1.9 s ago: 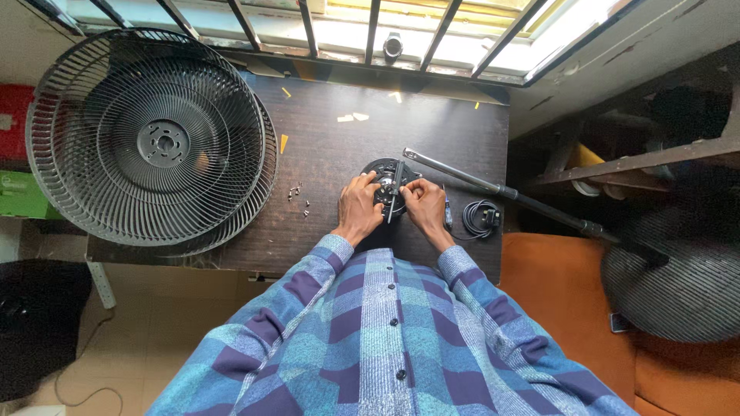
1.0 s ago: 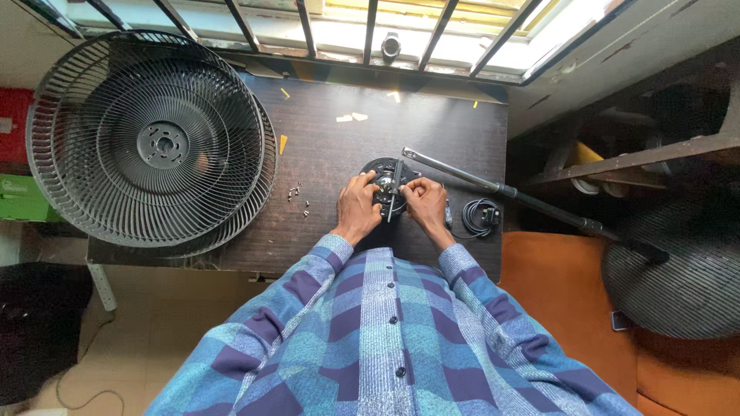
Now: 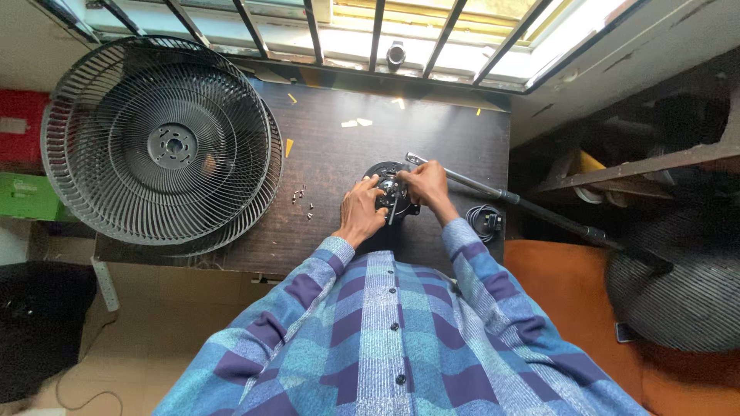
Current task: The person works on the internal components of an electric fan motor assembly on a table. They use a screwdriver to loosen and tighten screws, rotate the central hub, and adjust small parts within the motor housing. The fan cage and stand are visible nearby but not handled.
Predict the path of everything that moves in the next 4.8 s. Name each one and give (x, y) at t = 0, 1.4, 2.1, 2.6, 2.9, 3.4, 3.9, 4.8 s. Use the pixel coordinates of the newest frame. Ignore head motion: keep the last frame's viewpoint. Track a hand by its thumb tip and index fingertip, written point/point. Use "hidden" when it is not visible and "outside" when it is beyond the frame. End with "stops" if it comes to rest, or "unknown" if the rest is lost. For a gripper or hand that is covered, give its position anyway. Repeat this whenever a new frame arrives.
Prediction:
black-handled screwdriver: (397, 194) (411, 176) (406, 176) (404, 177) (407, 179) (403, 185) (401, 182) (398, 177)
left hand: (385, 210)/(382, 194) (383, 208)/(370, 180) stops
right hand: (400, 173)/(409, 188) (406, 179)/(408, 169) (403, 179)/(405, 170) (400, 179)/(403, 166) (397, 178)/(411, 175) (405, 181)/(400, 180) (400, 180)/(400, 175) (401, 177)/(395, 160)

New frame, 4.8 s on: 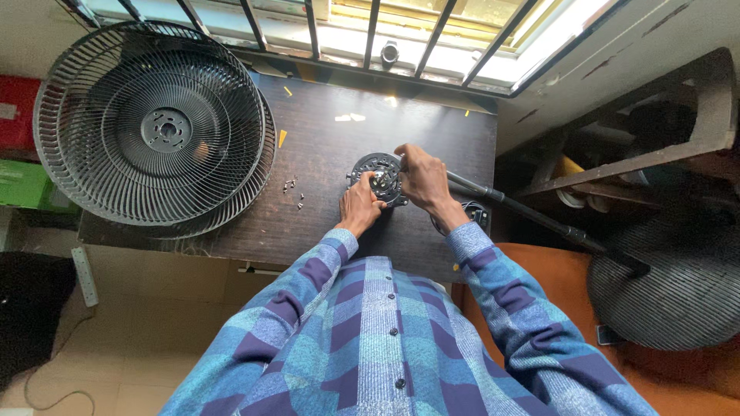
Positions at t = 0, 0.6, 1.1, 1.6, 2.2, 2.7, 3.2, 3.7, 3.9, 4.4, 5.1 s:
left hand: (384, 204)/(373, 174) (383, 205)/(372, 174) (384, 204)/(372, 175) (384, 203)/(372, 175) (384, 202)/(376, 187) (384, 203)/(389, 178) (380, 194)/(390, 179) (380, 192)/(389, 177) (380, 193)/(388, 178) (384, 205)/(381, 196) (387, 204)/(367, 159)
right hand: (405, 171)/(400, 154) (406, 174)/(401, 168) (402, 174)/(403, 169) (410, 174)/(404, 168) (403, 173)/(406, 166) (411, 183)/(416, 176) (409, 172)/(414, 169) (403, 178)/(404, 168) (398, 175)/(408, 173) (392, 171)/(408, 151) (404, 165)/(407, 148)

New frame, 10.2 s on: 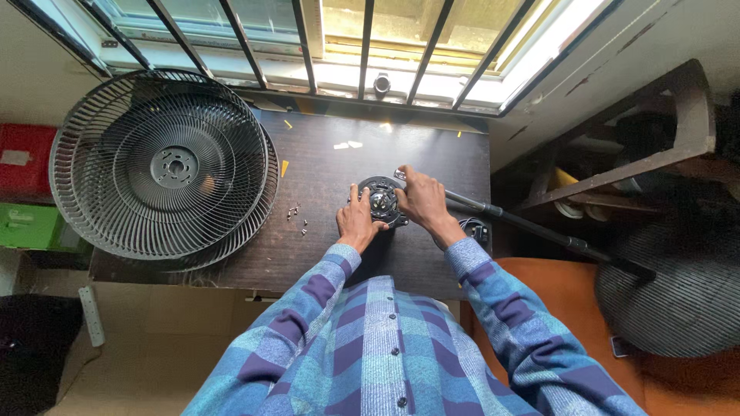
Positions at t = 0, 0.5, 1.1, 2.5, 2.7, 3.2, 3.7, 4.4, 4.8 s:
right hand: (398, 190)/(402, 170) (405, 194)/(405, 165) (404, 193)/(408, 166) (395, 187)/(397, 171) (403, 186)/(388, 164) (393, 186)/(391, 169) (389, 185)/(394, 170) (403, 179)/(404, 166) (405, 191)/(417, 167)

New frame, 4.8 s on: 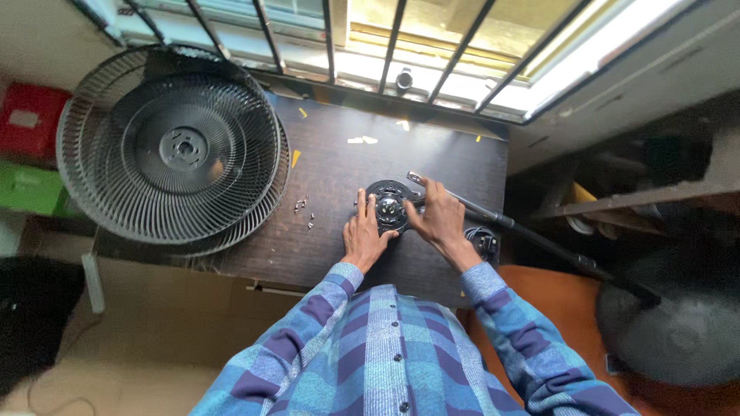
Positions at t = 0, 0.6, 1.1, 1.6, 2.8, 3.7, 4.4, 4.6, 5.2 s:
black-handled screwdriver: (416, 205) (422, 209) (419, 204) (415, 200) (432, 199) (438, 207) (420, 211) stops
round black fan motor assembly: (388, 207) (391, 210) (391, 209) (389, 208) (398, 211) (404, 212) (391, 209) stops
left hand: (396, 235)/(368, 194) (398, 238)/(372, 198) (398, 238)/(372, 198) (398, 228)/(378, 195) (401, 218)/(402, 212) (407, 192)/(406, 189) (371, 206)/(366, 206) stops
right hand: (411, 204)/(425, 181) (417, 202)/(432, 191) (410, 201)/(422, 190) (409, 198)/(417, 181) (422, 205)/(425, 200) (424, 209)/(426, 204) (410, 217)/(411, 209) stops

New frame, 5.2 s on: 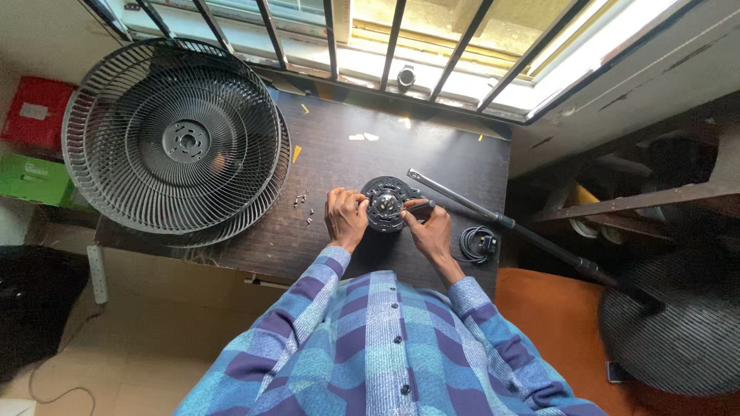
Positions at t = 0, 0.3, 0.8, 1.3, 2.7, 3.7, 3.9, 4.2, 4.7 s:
black-handled screwdriver: (416, 207) (416, 207) (417, 208) (414, 207) (398, 205) (395, 204) (399, 206) stops
left hand: (366, 202)/(363, 200) (367, 202)/(362, 200) (368, 203)/(363, 203) (367, 203)/(362, 202) (389, 222)/(385, 213) stops
right hand: (403, 212)/(406, 206) (403, 212)/(406, 205) (404, 214)/(407, 207) (401, 213)/(404, 206) (388, 211)/(399, 207) (397, 209)/(395, 199) (404, 209)/(401, 194) (396, 209)/(402, 195) (398, 202)/(408, 192)

